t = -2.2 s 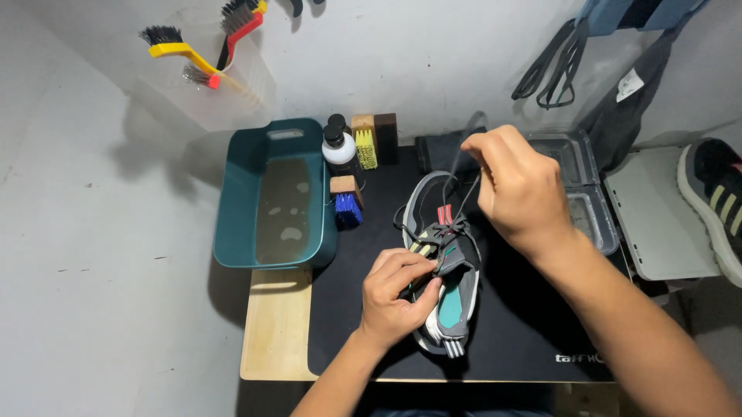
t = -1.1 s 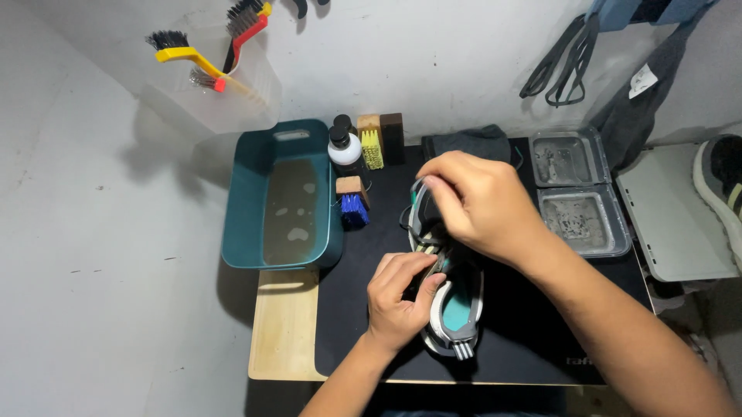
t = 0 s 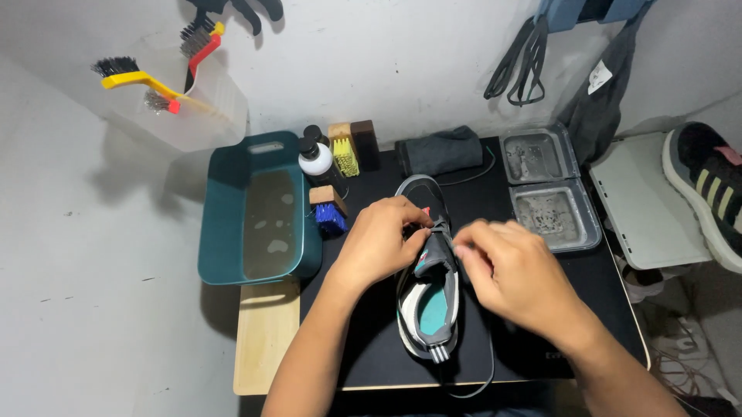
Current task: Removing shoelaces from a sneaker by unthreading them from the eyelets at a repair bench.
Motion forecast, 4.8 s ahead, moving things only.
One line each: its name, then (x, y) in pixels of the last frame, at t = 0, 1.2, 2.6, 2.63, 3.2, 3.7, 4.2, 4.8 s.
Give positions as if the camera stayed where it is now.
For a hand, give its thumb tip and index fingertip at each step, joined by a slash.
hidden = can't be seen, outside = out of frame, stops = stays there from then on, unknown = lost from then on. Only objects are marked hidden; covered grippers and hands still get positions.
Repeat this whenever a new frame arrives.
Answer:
gray shoelace with teal tips: (454, 243) (447, 224) (454, 270) (454, 276) (453, 243) (456, 225) (456, 227) (459, 217)
left hand: (421, 233)/(428, 225) (439, 232)/(435, 221) (451, 234)/(449, 224) (451, 235)/(449, 225) (454, 238)/(446, 222) (452, 237)/(448, 229) stops
right hand: (461, 250)/(461, 250) (451, 217)/(451, 218) (456, 348)/(454, 352) (443, 384)/(446, 387) (466, 239)/(463, 233) (473, 208)/(475, 214) (460, 227)/(465, 234) (457, 229)/(460, 233)

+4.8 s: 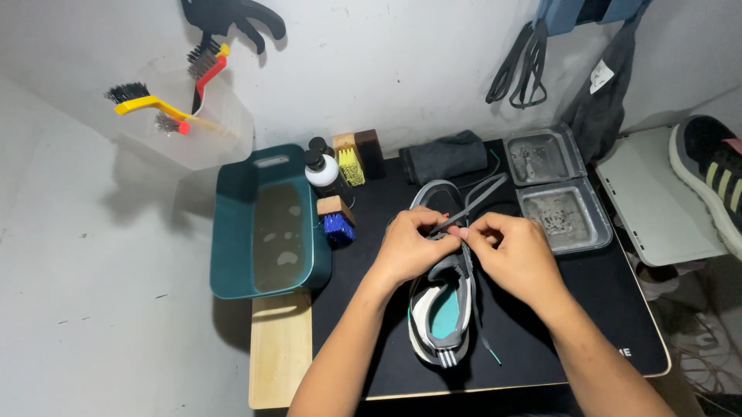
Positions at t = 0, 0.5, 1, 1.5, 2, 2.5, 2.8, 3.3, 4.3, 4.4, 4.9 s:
black and gray sneaker with teal insole: (442, 273) (445, 273) (444, 274) (445, 271) (440, 272) (442, 272) (436, 269) (436, 270) (434, 266) stops
gray shoelace with teal tips: (466, 220) (483, 197) (472, 210) (466, 215) (424, 242) (423, 253) (421, 240) (423, 232) (430, 219) (430, 217) (421, 221)
left hand: (460, 240)/(457, 233) (459, 239)/(461, 237) (463, 242)/(458, 237) (435, 236)/(437, 224) (418, 258)/(418, 253) (421, 271)/(442, 271) (415, 239)/(422, 232) (419, 240)/(424, 240) (419, 215)/(421, 220) (416, 215)/(418, 221) (414, 246)/(411, 256)
right hand: (465, 233)/(468, 237) (521, 175)/(528, 181) (500, 187)/(502, 190) (488, 226)/(492, 230) (445, 234)/(440, 239) (435, 232)/(441, 238) (437, 223)/(443, 233) (428, 227)/(438, 232) (426, 232)/(430, 235) (425, 230)/(435, 237) (422, 225)/(428, 233)

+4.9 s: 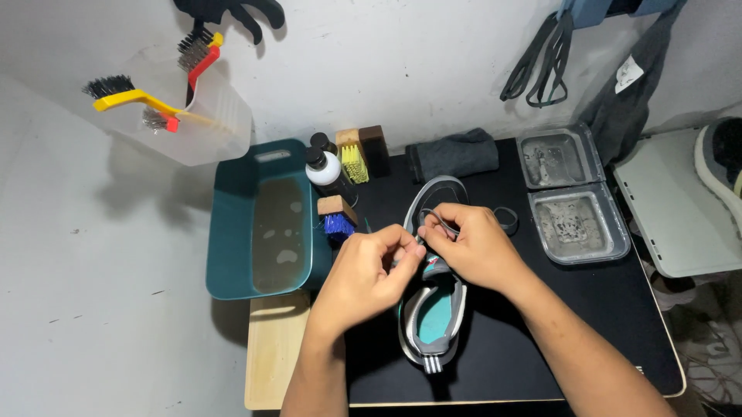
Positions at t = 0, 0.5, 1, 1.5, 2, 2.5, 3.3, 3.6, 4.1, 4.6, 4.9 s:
gray shoelace with teal tips: (427, 229) (423, 234) (427, 230) (440, 231) (494, 220) (431, 203) (492, 222) (483, 237) (417, 247) (370, 304) (323, 287)
left hand: (418, 258)/(415, 268) (411, 236)/(414, 224) (411, 219)/(415, 218) (420, 235)/(425, 232) (424, 236)/(429, 233) (422, 220)/(424, 219) (423, 227)/(428, 228) (432, 226)/(436, 227) (379, 268)/(384, 267) (319, 324)/(316, 343) (212, 288)/(229, 285)
right hand: (427, 232)/(433, 241) (425, 218)/(428, 227) (435, 221)/(436, 213) (430, 217)/(427, 228) (506, 182)/(499, 183) (429, 231)/(421, 228) (528, 214)/(529, 242) (547, 414)/(489, 412) (459, 245)/(460, 210) (405, 267)/(423, 259) (417, 266)/(424, 254)

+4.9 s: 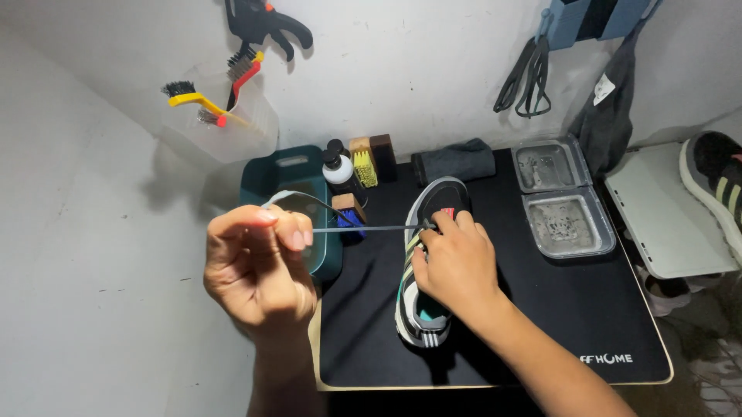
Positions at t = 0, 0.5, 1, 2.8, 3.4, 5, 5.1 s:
gray shoelace with teal tips: (342, 229) (251, 241) (313, 323) hidden (468, 367) (406, 351) (416, 352)
left hand: (260, 223)/(273, 221) (76, 248)/(82, 261) outside/(38, 363) unknown
right hand: (419, 250)/(426, 240) (430, 254)/(431, 239) (428, 256)/(431, 243) (426, 287)/(441, 251) (424, 413)/(403, 416) unknown

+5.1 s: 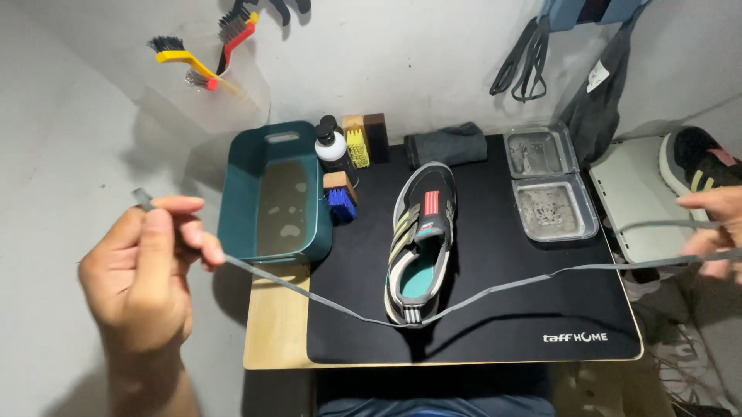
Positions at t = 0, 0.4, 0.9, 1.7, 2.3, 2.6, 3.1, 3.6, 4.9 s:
gray shoelace with teal tips: (412, 323) (486, 193) (430, 103) (415, 126) (435, 131) (439, 141) (440, 148) (408, 111) (458, 138)
left hand: (158, 215)/(197, 216) (398, 129)/(418, 147) (423, 81)/(441, 89) (387, 64)/(392, 52) (396, 69)/(390, 56) (419, 80)/(420, 66) (426, 84)/(426, 68) (379, 81)/(369, 61) (328, 87)/(315, 65)
right hand: (679, 187)/(662, 198) (521, 168)/(481, 132) (440, 114)/(440, 111) (412, 129)/(411, 143) (438, 93)/(422, 114) (425, 91)/(434, 125) (424, 92)/(433, 118) (414, 116)/(406, 112) (606, 147)/(579, 169)

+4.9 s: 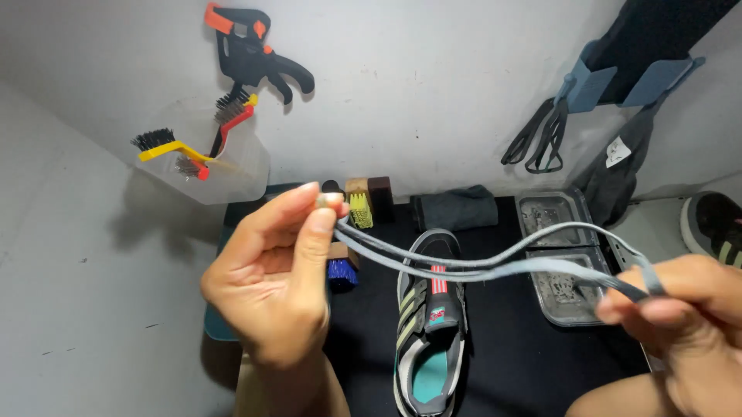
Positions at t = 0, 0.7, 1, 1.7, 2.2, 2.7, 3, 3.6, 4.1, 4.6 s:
gray shoelace with teal tips: (475, 272) (476, 269) (469, 240) (440, 217) (453, 220) (459, 193) (497, 196) (408, 168) (519, 169) (557, 128)
left hand: (325, 213)/(312, 189) (475, 269)/(472, 264) (453, 239)/(451, 262) (428, 224)/(444, 232) (426, 223)/(433, 241) (436, 177)/(436, 217) (470, 161)/(477, 205) (324, 130)/(366, 163) (497, 192)/(533, 115) (512, 143)/(519, 132)
right hand: (652, 289)/(616, 300) (491, 275)/(482, 281) (492, 246)/(479, 253) (472, 221)/(464, 251) (483, 216)/(471, 248) (479, 208)/(464, 237) (476, 235)/(485, 173) (449, 213)/(425, 223) (531, 185)/(549, 205) (570, 149)/(567, 156)

